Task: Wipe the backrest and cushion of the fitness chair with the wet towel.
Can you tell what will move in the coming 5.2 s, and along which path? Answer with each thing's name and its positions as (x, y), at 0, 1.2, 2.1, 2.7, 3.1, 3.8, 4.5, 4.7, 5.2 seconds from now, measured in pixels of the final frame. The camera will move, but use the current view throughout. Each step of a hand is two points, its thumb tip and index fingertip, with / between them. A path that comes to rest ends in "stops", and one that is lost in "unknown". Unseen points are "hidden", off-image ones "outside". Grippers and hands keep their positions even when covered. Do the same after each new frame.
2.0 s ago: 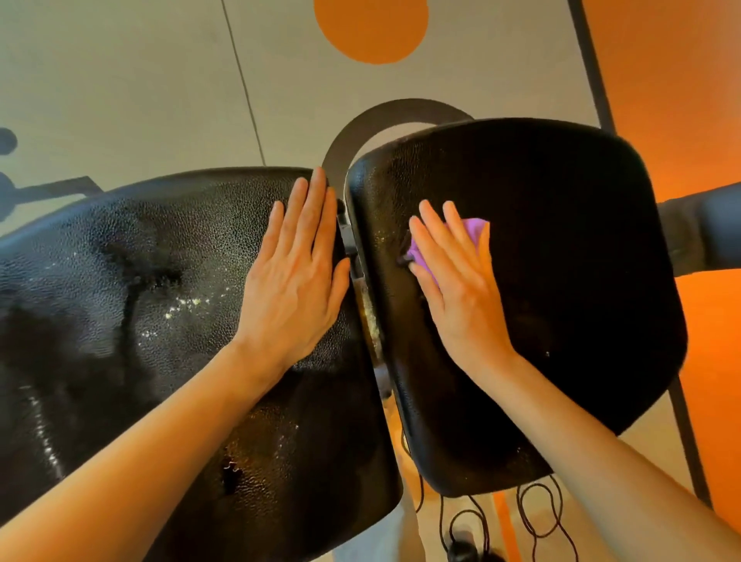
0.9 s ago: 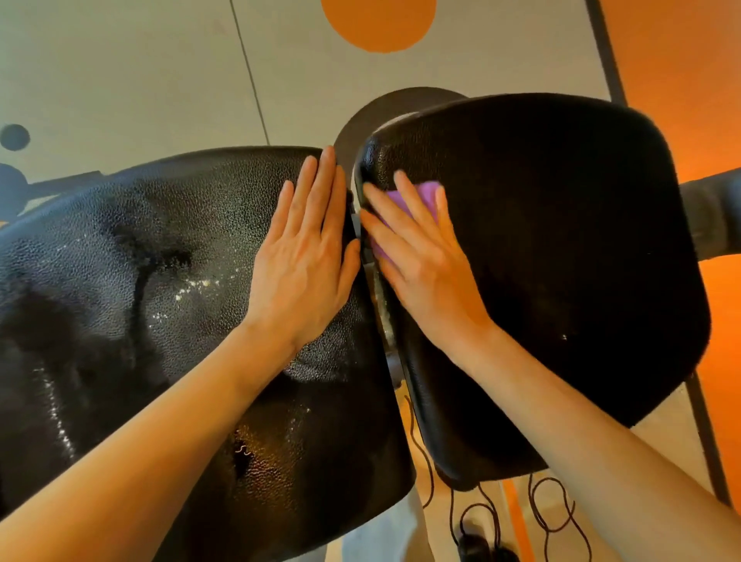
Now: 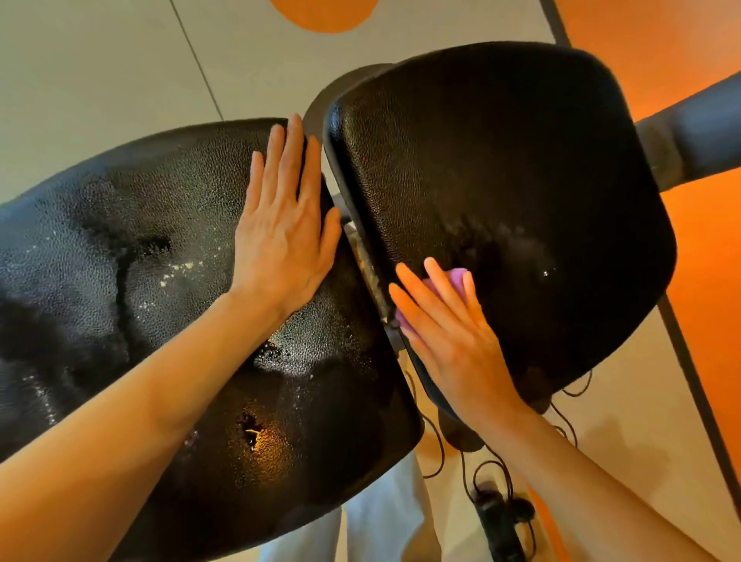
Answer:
purple towel: (434, 301) (464, 347) (487, 330) (483, 282) (496, 268) (543, 366) (559, 292) (557, 296) (565, 316)
left hand: (332, 198)/(305, 129) (385, 336)/(365, 272) (385, 337)/(365, 272) (386, 339)/(364, 274) (393, 338)/(376, 275) (391, 339)/(373, 276) (394, 341)/(375, 276) stops
right hand: (410, 325)/(398, 285) (434, 357)/(432, 314) (462, 351)/(465, 309) (457, 293)/(451, 250) (467, 275)/(464, 235) (504, 380)/(503, 338) (537, 292)/(541, 257) (536, 297)/(533, 262) (544, 307)/(549, 278)

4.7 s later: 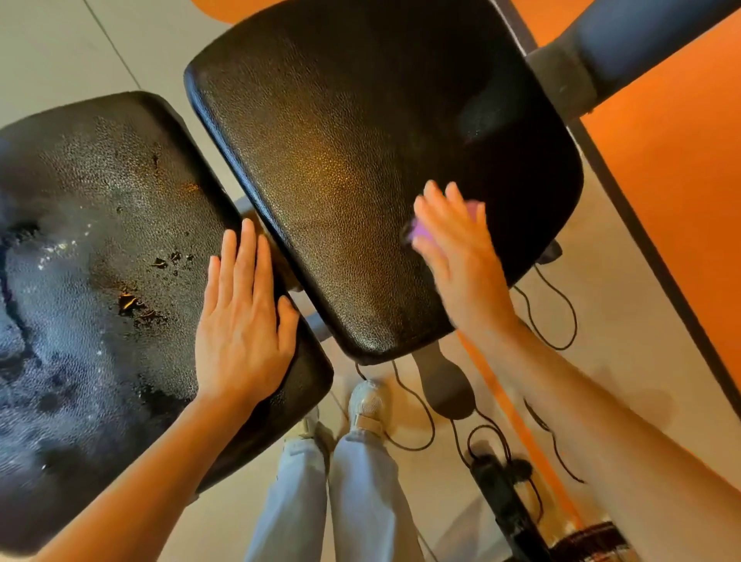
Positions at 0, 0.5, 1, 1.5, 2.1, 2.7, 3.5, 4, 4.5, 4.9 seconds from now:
purple towel: (447, 226) (458, 245) (404, 339) (419, 340) (479, 308) (553, 240) (393, 401) (283, 340) (285, 403) (285, 371)
left hand: (285, 295)/(256, 234) (285, 293)/(257, 231) (364, 357)/(381, 302) (361, 359)/(388, 309) (363, 359)/(396, 312) (366, 358)/(396, 310) (328, 364)/(351, 309) (178, 351)/(172, 287) (171, 343)/(150, 281) (172, 342)/(152, 280)
right hand: (423, 230)/(421, 197) (431, 238)/(439, 210) (391, 330)/(427, 303) (417, 325)/(458, 309) (466, 301)/(502, 288) (561, 236)/(550, 222) (376, 391)/(414, 358) (262, 348)/(274, 307) (261, 424)/(272, 378) (265, 381)/(277, 335)

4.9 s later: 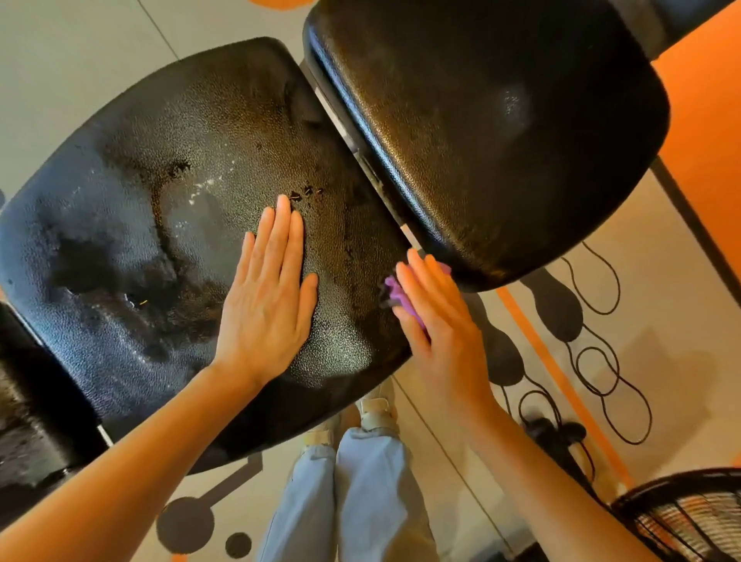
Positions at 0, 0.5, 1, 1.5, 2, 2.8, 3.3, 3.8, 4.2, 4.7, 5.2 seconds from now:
purple towel: (415, 294) (420, 314) (399, 282) (350, 240) (315, 219) (272, 88) (260, 78) (296, 152) (287, 186) (272, 192) (230, 153)
left hand: (312, 269)/(293, 211) (312, 268)/(291, 210) (250, 238)/(216, 179) (242, 234)/(203, 178) (244, 234)/(204, 178) (194, 217)/(148, 167) (195, 216)/(150, 167) (194, 217)/(149, 167) (196, 217)/(147, 167) (142, 263)/(83, 220) (145, 263)/(85, 220)
right hand: (396, 305)/(404, 262) (410, 330)/(419, 287) (382, 293)/(380, 251) (323, 256)/(316, 216) (292, 244)/(288, 198) (258, 96)/(268, 53) (250, 94)/(256, 49) (281, 176)/(266, 127) (269, 213)/(251, 166) (254, 215)/(238, 168) (207, 172)/(191, 125)

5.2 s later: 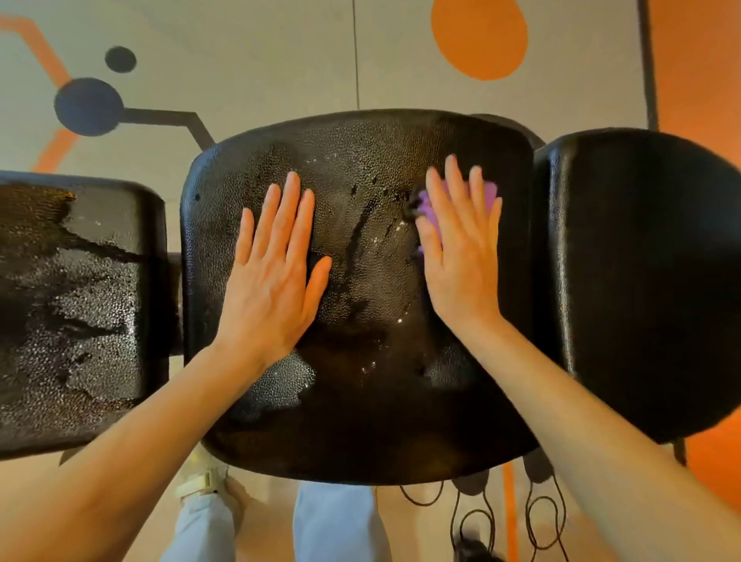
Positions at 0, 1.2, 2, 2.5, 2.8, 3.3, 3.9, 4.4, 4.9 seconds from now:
purple towel: (455, 211) (399, 204) (383, 219) (361, 148) (382, 262) (424, 210) (432, 390) (448, 442) (432, 391)
left hand: (326, 255)/(303, 190) (325, 255)/(302, 189) (325, 255)/(302, 190) (315, 256)/(299, 188) (315, 258)/(302, 190) (290, 330)/(275, 262) (292, 358)/(273, 292) stops
right hand: (426, 214)/(436, 169) (372, 213)/(377, 166) (356, 237)/(355, 188) (330, 170)/(327, 122) (354, 284)/(347, 237) (402, 214)/(403, 174) (405, 404)/(411, 352) (419, 451)/(437, 406) (404, 388)/(420, 341)

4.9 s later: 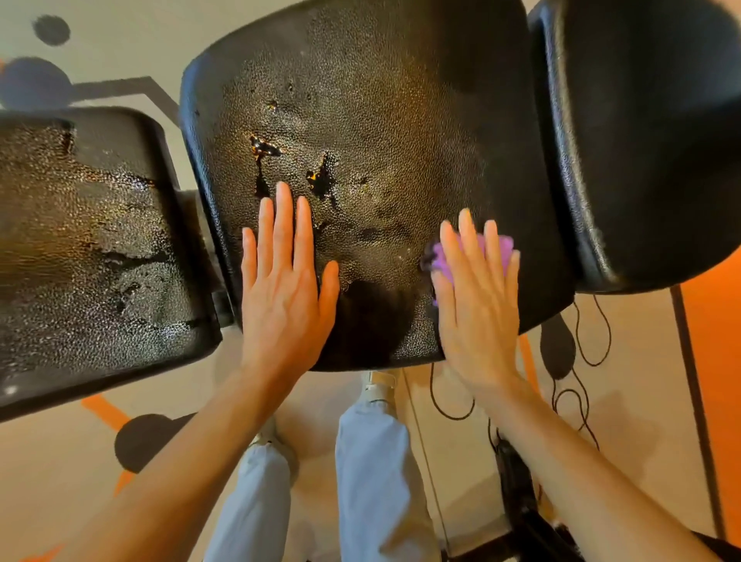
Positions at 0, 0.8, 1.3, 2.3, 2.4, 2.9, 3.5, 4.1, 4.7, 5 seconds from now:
purple towel: (470, 262) (420, 284) (402, 207) (348, 322) (349, 317) (335, 248) (322, 215) (279, 273) (243, 222) (232, 168)
left hand: (330, 259)/(295, 197) (328, 260)/(295, 199) (328, 261)/(294, 199) (269, 269)/(258, 205) (267, 270)/(258, 205) (268, 271)/(258, 206) (265, 269)/(258, 205) (148, 248)/(118, 175) stops
right hand: (443, 264)/(449, 221) (395, 295)/(393, 249) (372, 215)/(381, 168) (314, 333)/(328, 282) (318, 334)/(326, 283) (308, 264)/(311, 215) (294, 241)/(298, 189) (254, 293)/(245, 247) (221, 257)/(204, 217) (208, 189)/(195, 142)

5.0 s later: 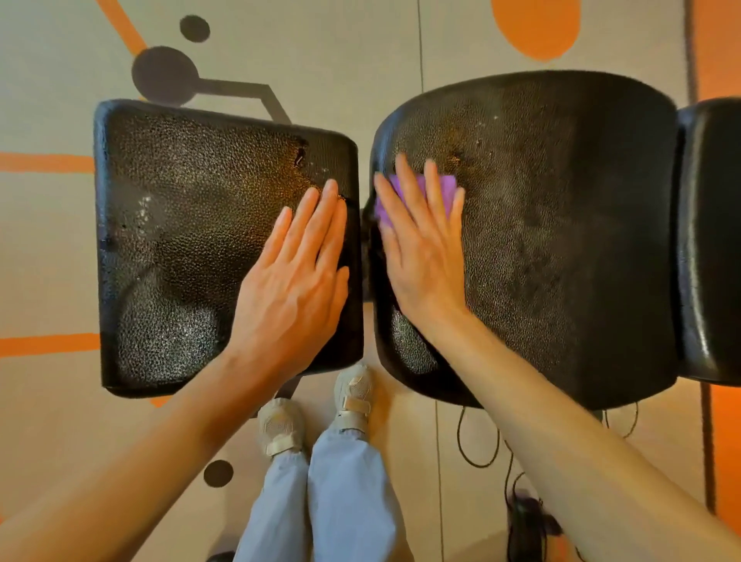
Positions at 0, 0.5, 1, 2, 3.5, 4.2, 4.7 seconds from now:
purple towel: (415, 203) (410, 104) (432, 167) (490, 161) (558, 481) (554, 435) (561, 420)
left hand: (341, 262)/(336, 195) (343, 267)/(339, 201) (343, 266)/(339, 203) (347, 268)/(340, 207) (464, 429)/(505, 393) (475, 416)/(537, 409) (480, 407)/(546, 408)
right hand: (390, 217)/(386, 174) (380, 117)/(377, 90) (404, 186)/(406, 138) (464, 173)/(469, 127) (541, 480)/(582, 454) (544, 435)/(578, 429) (553, 418)/(589, 413)

